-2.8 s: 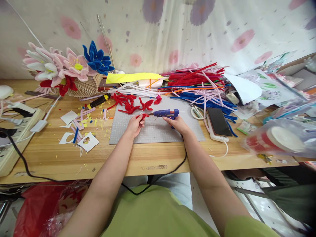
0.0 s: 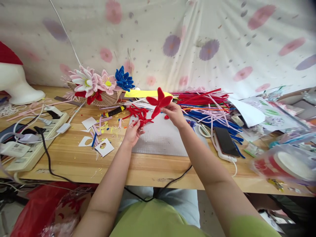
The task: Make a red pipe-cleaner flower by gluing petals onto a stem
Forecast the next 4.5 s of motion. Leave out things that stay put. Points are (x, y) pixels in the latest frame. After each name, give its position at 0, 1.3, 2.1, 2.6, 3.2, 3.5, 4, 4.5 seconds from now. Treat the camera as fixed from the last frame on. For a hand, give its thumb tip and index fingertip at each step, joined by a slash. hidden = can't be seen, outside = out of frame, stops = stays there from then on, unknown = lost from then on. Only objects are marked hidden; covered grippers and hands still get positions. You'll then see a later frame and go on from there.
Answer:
red pipe-cleaner flower on a stem: (159, 102) (149, 124) (148, 125) (144, 120) (142, 122) (143, 122) (144, 124) (146, 124)
left hand: (141, 120)/(140, 122) (145, 126)/(144, 125) (146, 124)/(145, 125) (143, 125)/(145, 125) (143, 128)/(144, 124) (143, 128)/(144, 125) (146, 131)/(148, 131) (146, 130)/(149, 130)
right hand: (159, 109)/(159, 108) (154, 127)/(150, 127) (153, 127)/(150, 129) (150, 126)/(146, 123) (146, 127)/(147, 127) (147, 127)/(147, 128) (150, 131)/(148, 129) (151, 131)/(151, 131)

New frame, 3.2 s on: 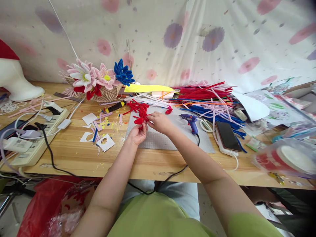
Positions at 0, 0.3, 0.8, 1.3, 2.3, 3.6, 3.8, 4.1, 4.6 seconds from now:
left hand: (143, 123)/(145, 119) (144, 123)/(145, 120) (146, 126)/(149, 125) (147, 125)/(150, 124) (151, 114)/(152, 119) (150, 119)/(153, 121) (151, 120)/(153, 122) (149, 119)/(150, 120) (147, 117)/(147, 117)
right hand: (147, 122)/(148, 122) (147, 122)/(148, 123) (150, 125)/(149, 124) (152, 126)/(151, 126) (147, 117)/(147, 122) (150, 116)/(151, 116) (150, 117)/(150, 116) (149, 117)/(152, 113) (146, 114)/(150, 113)

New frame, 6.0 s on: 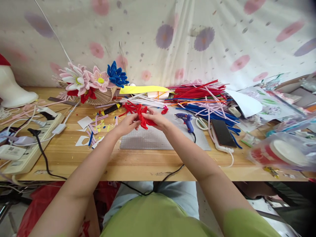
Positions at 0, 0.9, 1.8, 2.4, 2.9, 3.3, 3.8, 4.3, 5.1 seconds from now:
red pipe-cleaner flower on a stem: (141, 117) (137, 119) (133, 115) (134, 116) (137, 118) (137, 118) (138, 118) (139, 120) (140, 117)
left hand: (144, 123)/(141, 122) (140, 123)/(136, 125) (136, 118)/(132, 119) (134, 119)/(134, 122) (136, 122)/(135, 122) (134, 121)/(133, 124) (136, 122)/(134, 126) (138, 125)/(137, 124) (136, 120)/(135, 124)
right hand: (142, 113)/(141, 109) (135, 118)/(138, 110) (134, 120)/(134, 118) (136, 121)/(136, 116) (138, 119)/(139, 116) (138, 121)/(139, 116) (139, 122)/(141, 117) (141, 121)/(143, 117) (141, 119)/(145, 113)

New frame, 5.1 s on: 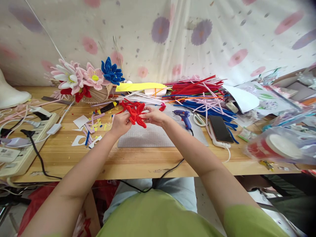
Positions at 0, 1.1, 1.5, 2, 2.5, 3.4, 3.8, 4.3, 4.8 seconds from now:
red pipe-cleaner flower on a stem: (136, 115) (139, 117) (138, 115) (137, 115) (139, 113) (132, 111) (130, 110) (130, 110) (134, 117)
red pipe-cleaner petal: (162, 107) (162, 107) (162, 107) (162, 107) (162, 107) (162, 106) (159, 115) (146, 118) (143, 122)
left hand: (133, 119)/(132, 122) (140, 122)/(140, 122) (137, 120)/(139, 120) (136, 116)/(140, 121) (140, 118)/(141, 120) (129, 115)/(134, 113) (125, 111)/(131, 113) (128, 115)/(124, 115) (130, 122)/(130, 119)
right hand: (138, 117)/(141, 111) (146, 115)/(148, 116) (148, 112)/(148, 112) (142, 117)/(145, 117) (156, 110)/(154, 112) (155, 115)/(156, 112) (162, 118)/(160, 116) (147, 119)/(146, 110) (140, 124)/(140, 111)

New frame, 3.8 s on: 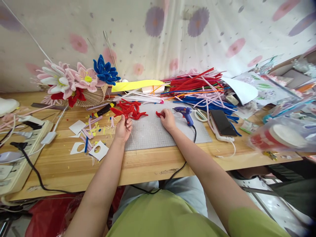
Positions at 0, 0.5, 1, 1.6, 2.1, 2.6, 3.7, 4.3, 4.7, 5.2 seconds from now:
blue hot glue gun: (185, 112) (185, 112) (185, 112) (185, 112) (185, 112) (185, 112) (185, 112) (185, 100) (163, 117) (160, 118)
red pipe-cleaner flower on a stem: (129, 111) (131, 113) (135, 121) (136, 123) (145, 125) (159, 122) (159, 128) stops
red pipe-cleaner petal: (159, 114) (146, 119) (144, 123) (145, 125) (155, 121) (167, 118) (137, 120) (135, 121) (138, 125) (138, 125)
left hand: (124, 113)/(130, 115) (127, 117)/(123, 117) (130, 124)/(130, 122) (129, 125)/(130, 124) (135, 125)/(139, 125) (147, 128)/(152, 119) (141, 122)/(140, 119) (139, 121)/(136, 125) (141, 123)/(138, 127) (141, 125)/(138, 128)
right hand: (162, 116)/(160, 114) (148, 120)/(146, 110) (141, 125)/(140, 112) (142, 126)/(140, 115) (155, 122)/(155, 114) (167, 118)/(168, 113) (186, 119)/(190, 120) (176, 107)/(175, 111) (158, 124)/(162, 125) (156, 125)/(160, 124)

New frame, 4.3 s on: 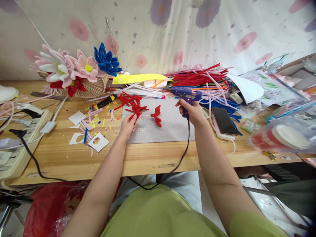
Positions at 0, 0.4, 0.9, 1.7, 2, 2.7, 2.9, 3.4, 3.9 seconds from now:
blue hot glue gun: (188, 95) (163, 112) (161, 112) stops
right hand: (178, 101)/(177, 106) (158, 118)/(163, 120) (157, 119)/(160, 119) stops

